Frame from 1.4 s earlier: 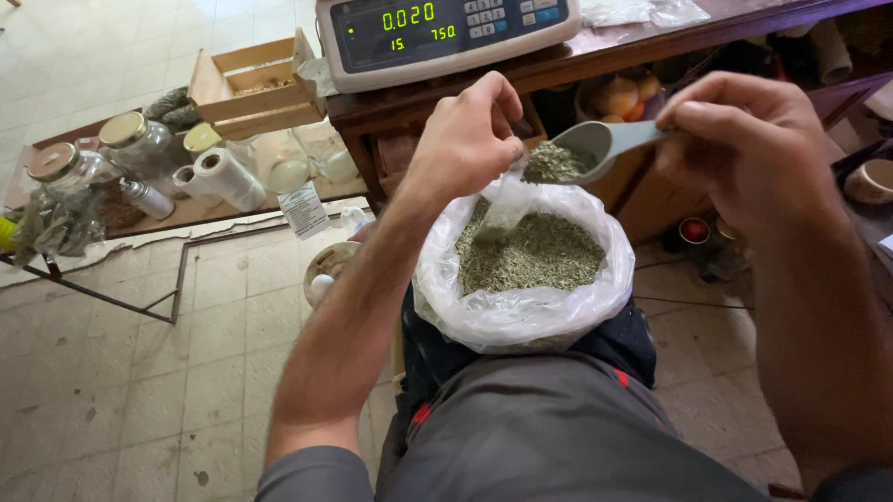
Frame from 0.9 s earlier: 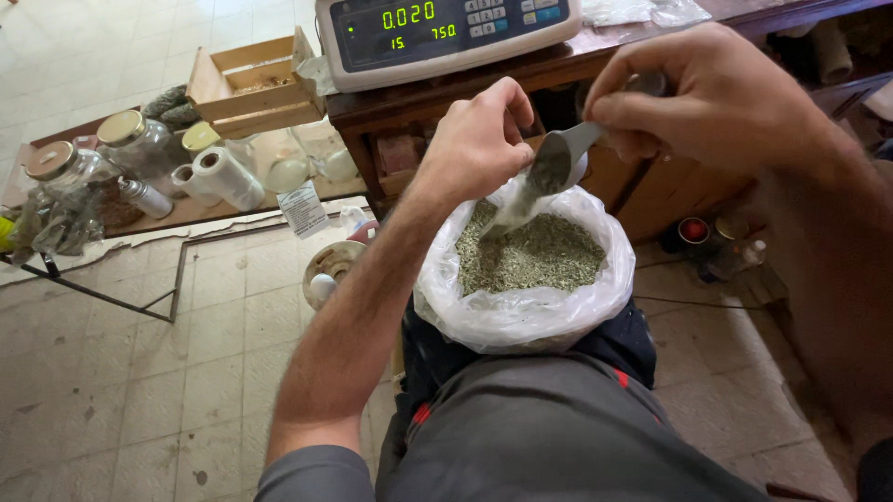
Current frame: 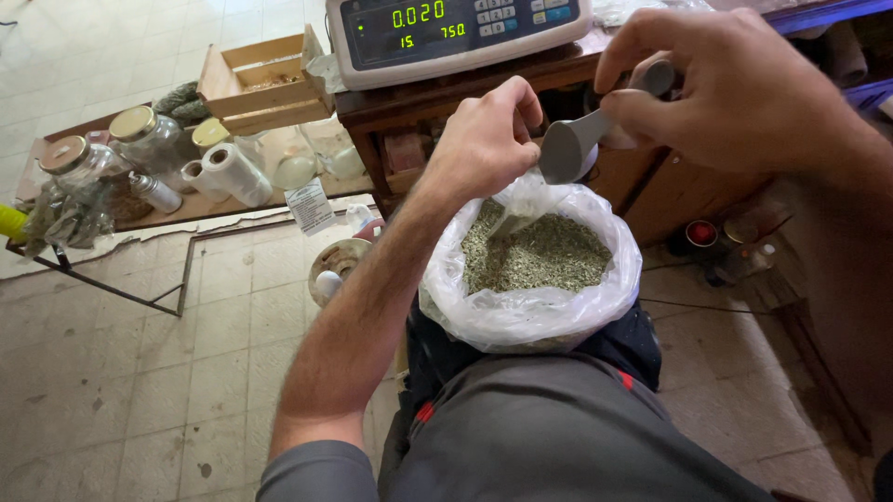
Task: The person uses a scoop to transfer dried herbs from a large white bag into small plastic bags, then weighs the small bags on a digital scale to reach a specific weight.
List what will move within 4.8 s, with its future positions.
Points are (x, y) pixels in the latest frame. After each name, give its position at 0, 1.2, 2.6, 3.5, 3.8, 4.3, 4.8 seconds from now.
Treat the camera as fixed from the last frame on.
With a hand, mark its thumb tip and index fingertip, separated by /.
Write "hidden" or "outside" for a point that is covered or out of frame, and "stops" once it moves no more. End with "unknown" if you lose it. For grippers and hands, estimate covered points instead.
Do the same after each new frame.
grey plastic scoop: (579, 139) (558, 264) (576, 139) (566, 250) stops
small clear bag of herbs: (522, 204) (498, 191) (517, 197) (490, 174) (507, 184) (551, 229) (532, 169)
left hand: (522, 152)/(535, 131) (485, 139)/(495, 114) (514, 140)/(525, 117) (491, 112)/(501, 93) (508, 124)/(516, 105) (531, 167)/(513, 143) (559, 244)/(545, 225)
right hand: (621, 107)/(612, 89) (596, 257)/(579, 262) (631, 90)/(617, 99) (617, 219)/(604, 220) (597, 248)/(601, 223) (534, 178)/(531, 174) (524, 138)/(521, 108)

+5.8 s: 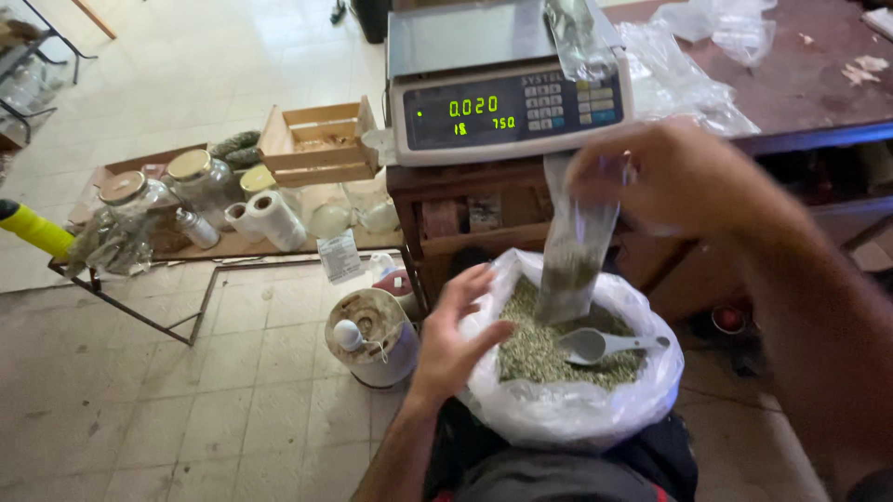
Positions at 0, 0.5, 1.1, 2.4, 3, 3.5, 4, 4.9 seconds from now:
small clear bag of herbs: (575, 248) outside (534, 32) (587, 154) (588, 281) (603, 319) (618, 305) (637, 295)
left hand: (513, 337)/(494, 271) (417, 375)/(397, 360) (453, 391)/(429, 369) (442, 343)/(401, 308) (583, 360)/(563, 345) (445, 404)/(432, 383) (477, 417)/(455, 381) (475, 415)/(455, 382)
right hand: (576, 191)/(572, 195) outside (542, 86)/(547, 22) outside (553, 342)/(543, 288) (641, 337)/(652, 320) (654, 322)/(681, 314) (659, 335)/(655, 327)

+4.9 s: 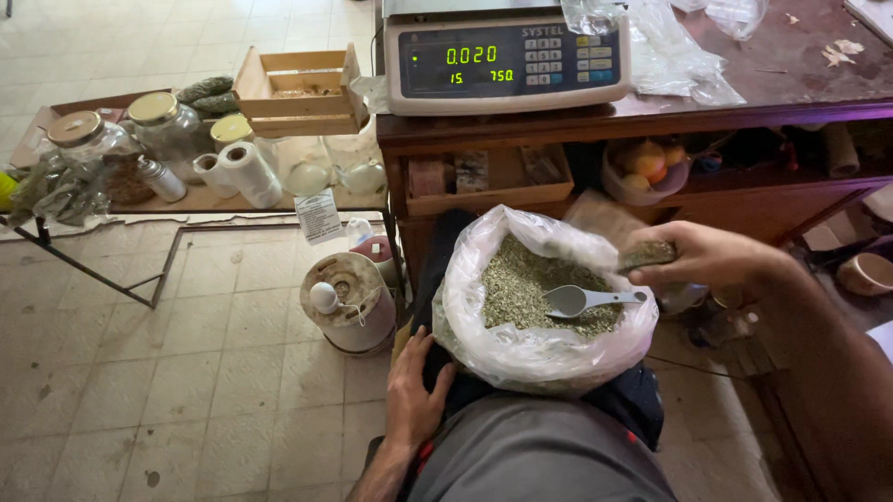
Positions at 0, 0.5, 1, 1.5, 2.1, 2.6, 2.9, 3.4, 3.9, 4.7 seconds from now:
small clear bag of herbs: (614, 254) (625, 216) (548, 255) (543, 112) outside outside outside (540, 193) (579, 258) (609, 271)
left hand: (451, 369)/(433, 337) (552, 311)/(519, 245) (543, 312)/(528, 286) (418, 327)/(405, 312) (424, 331)/(419, 320) (421, 335)/(419, 318) (414, 330)/(412, 315) (564, 271)/(558, 257) (525, 307)/(515, 290) (507, 298)/(496, 294)
right hand: (633, 292)/(629, 285) (595, 237)/(571, 207) (572, 185)/(567, 196) outside (545, 24)/outside (545, 33)/outside outside (549, 117)/(549, 119) (609, 280)/(601, 248) (653, 294)/(643, 288)

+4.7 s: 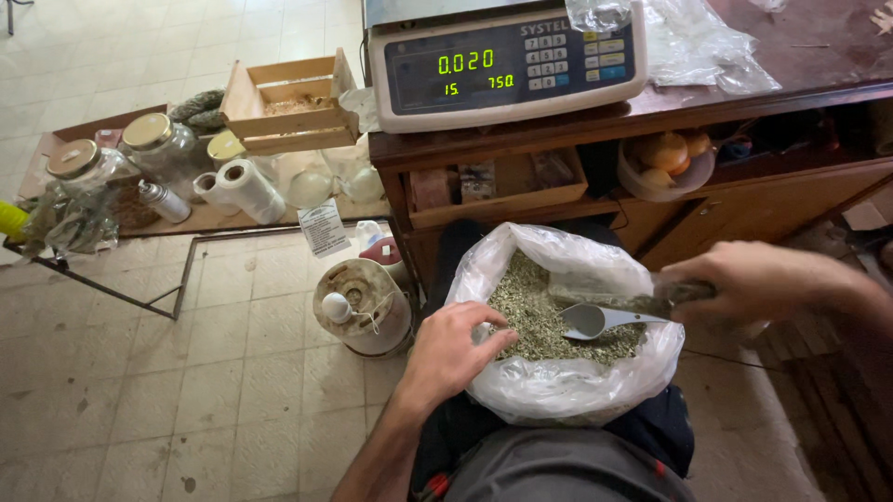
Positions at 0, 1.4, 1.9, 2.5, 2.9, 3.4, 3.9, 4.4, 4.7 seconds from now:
small clear bag of herbs: (628, 296) hidden outside outside stops
small clear bag of herbs: (597, 14) (597, 14) (597, 14) (597, 14) (597, 14) (597, 14) outside outside outside
left hand: (517, 334)/(505, 326) outside outside (414, 268)/(408, 245) (445, 307)/(443, 292) (441, 312)/(439, 293) stops
right hand: (678, 321)/(666, 312) (704, 325)/(697, 292) (704, 324)/(692, 301) (710, 232)/(706, 217) (648, 151)/(648, 135) (590, 31)/outside outside (633, 14)/outside (707, 45)/outside

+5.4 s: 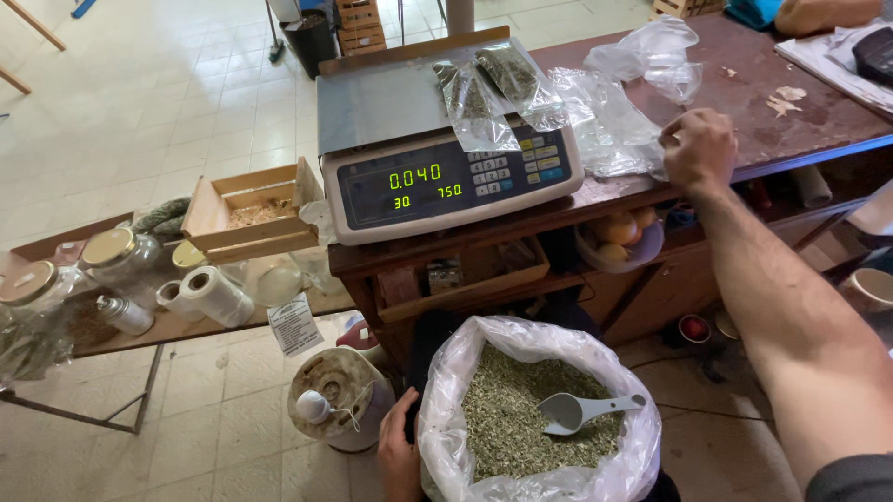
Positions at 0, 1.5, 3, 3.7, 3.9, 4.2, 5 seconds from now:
grey plastic scoop: (578, 410) (578, 410) (578, 410) (565, 429) (565, 439) (558, 438) (612, 403)
small clear plastic bag: (645, 146) (521, 382) (479, 362) (497, 365) (511, 375) (506, 371) (540, 412)
left hand: (420, 416)/(414, 395) (502, 372)/(511, 355) (460, 350)/(458, 337) (477, 351)/(473, 339) (484, 354)/(482, 341) (487, 355)/(484, 352) (538, 388)/(541, 377)
right hand: (674, 137)/(664, 134) (535, 353)/(525, 329) (579, 373)/(561, 350) (581, 433)/(561, 419) (574, 444)/(564, 435) (567, 454)/(545, 418) (677, 432)/(664, 413)

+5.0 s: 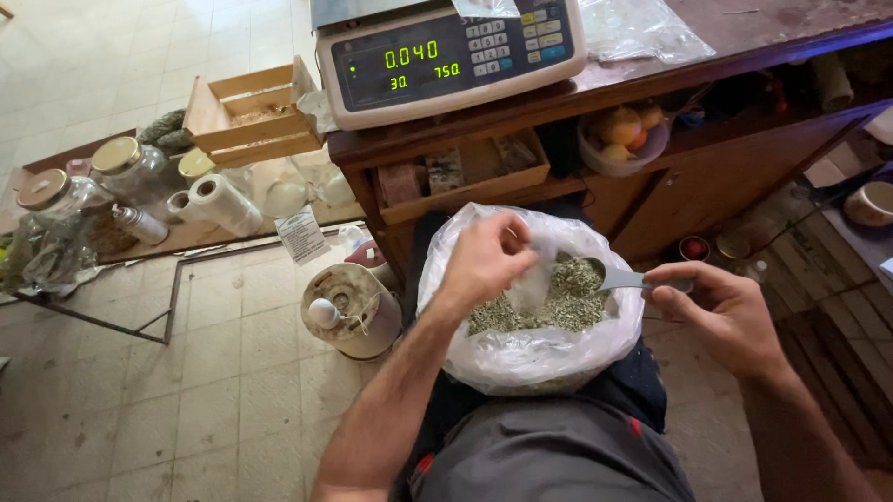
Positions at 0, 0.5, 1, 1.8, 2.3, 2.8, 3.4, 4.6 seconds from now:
grey plastic scoop: (597, 276) (581, 283) (592, 266) (594, 271) (598, 268) (601, 268) (616, 261) (562, 261)
small clear plastic bag: (527, 282) (428, 151) (425, 233) (446, 229) (502, 215) (560, 266) (564, 287) (486, 208)
left hand: (526, 260)/(530, 251) (433, 166)/(434, 160) (512, 252)/(519, 234) (543, 258)/(545, 254) (562, 254)/(571, 253) (558, 258)/(563, 244) (566, 242)/(574, 222) (493, 162)/(504, 142)
right hand: (655, 296)/(645, 283) (641, 297)/(631, 282) (660, 285)/(652, 271) (653, 290)/(649, 274) (644, 248)/(643, 247) (625, 227)/(632, 227) (636, 204)/(650, 203) (602, 265)/(589, 252)

